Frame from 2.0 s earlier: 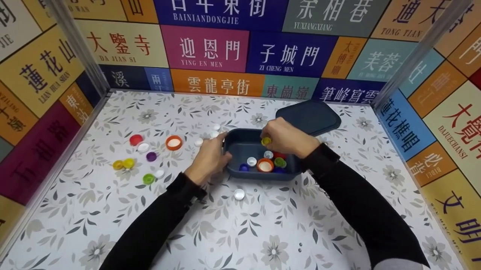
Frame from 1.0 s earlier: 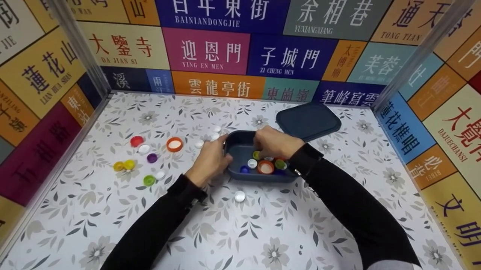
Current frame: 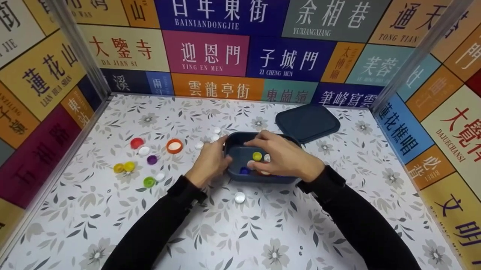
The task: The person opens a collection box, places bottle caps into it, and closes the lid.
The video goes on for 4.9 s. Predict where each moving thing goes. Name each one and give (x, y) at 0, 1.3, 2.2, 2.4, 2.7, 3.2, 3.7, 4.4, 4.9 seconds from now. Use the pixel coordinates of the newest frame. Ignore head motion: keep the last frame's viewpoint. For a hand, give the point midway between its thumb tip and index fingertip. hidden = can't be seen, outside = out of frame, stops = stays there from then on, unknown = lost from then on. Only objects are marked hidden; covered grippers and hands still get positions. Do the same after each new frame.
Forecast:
white bottle cap: (240, 197) hidden (244, 202) (244, 200) (247, 192) (265, 154) (271, 146) (272, 150) (272, 151)
right hand: (252, 153) (238, 209) (247, 203) (246, 202) (249, 192) (265, 155) (273, 145) (276, 146) (283, 138)

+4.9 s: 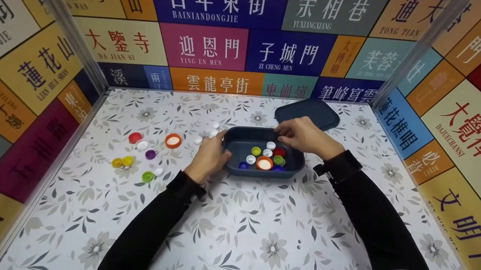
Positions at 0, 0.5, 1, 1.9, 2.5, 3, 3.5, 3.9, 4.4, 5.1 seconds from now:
white bottle cap: (215, 125) (215, 125) (215, 125) (215, 125) (215, 125) (217, 124) (220, 123) (223, 124) (227, 125) (243, 151)
left hand: (231, 137) (231, 137) (231, 137) (231, 137) (218, 125) (222, 121) (227, 124) (226, 125) (236, 125) (251, 152)
right hand: (282, 133) (297, 128) (297, 145) (302, 145) (303, 140) stops

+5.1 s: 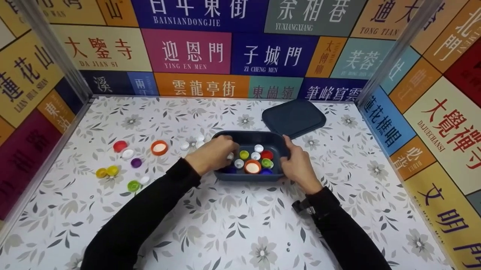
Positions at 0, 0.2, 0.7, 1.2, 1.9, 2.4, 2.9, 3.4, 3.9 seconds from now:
white bottle cap: (185, 146) (185, 146) (185, 146) hidden hidden (185, 143) (183, 143) (191, 136) (225, 144)
left hand: (238, 155) (239, 156) (241, 152) (219, 128) (195, 139) (193, 143) (191, 143) (202, 136) (235, 145)

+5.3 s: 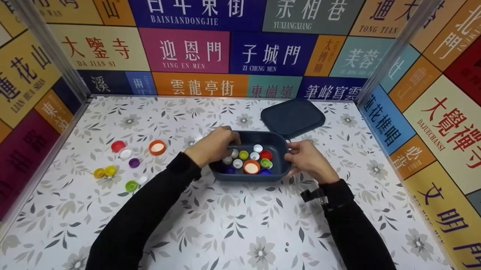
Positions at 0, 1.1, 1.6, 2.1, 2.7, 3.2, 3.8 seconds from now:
translucent bottle cap: (190, 156) (190, 156) (191, 156) (193, 155) (197, 141) (219, 151) (228, 159)
left hand: (240, 144) (205, 130) (201, 152) (196, 155) (206, 139) (227, 149) (237, 155)

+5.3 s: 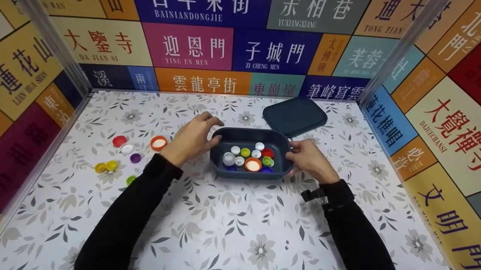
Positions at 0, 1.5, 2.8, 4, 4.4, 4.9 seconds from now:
white bottle cap: hidden hidden (211, 128) (227, 148) stops
left hand: (226, 128) (214, 138) (221, 126) (235, 144) (235, 144) (231, 132)

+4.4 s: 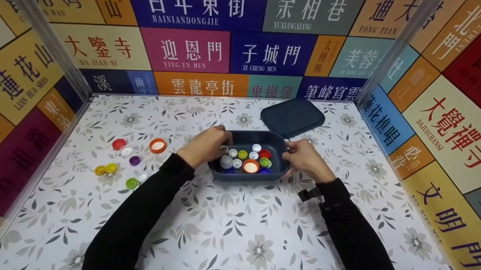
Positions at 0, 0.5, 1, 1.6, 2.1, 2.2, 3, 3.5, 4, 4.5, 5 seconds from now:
white bottle cap: hidden hidden hidden hidden (197, 147) (197, 147) (196, 139) (216, 143) (224, 151) (225, 152) (225, 147)
left hand: (232, 145) (229, 133) (214, 128) (207, 143) (208, 149) (207, 149) (207, 139) (225, 142) (232, 150) (231, 150) (231, 145)

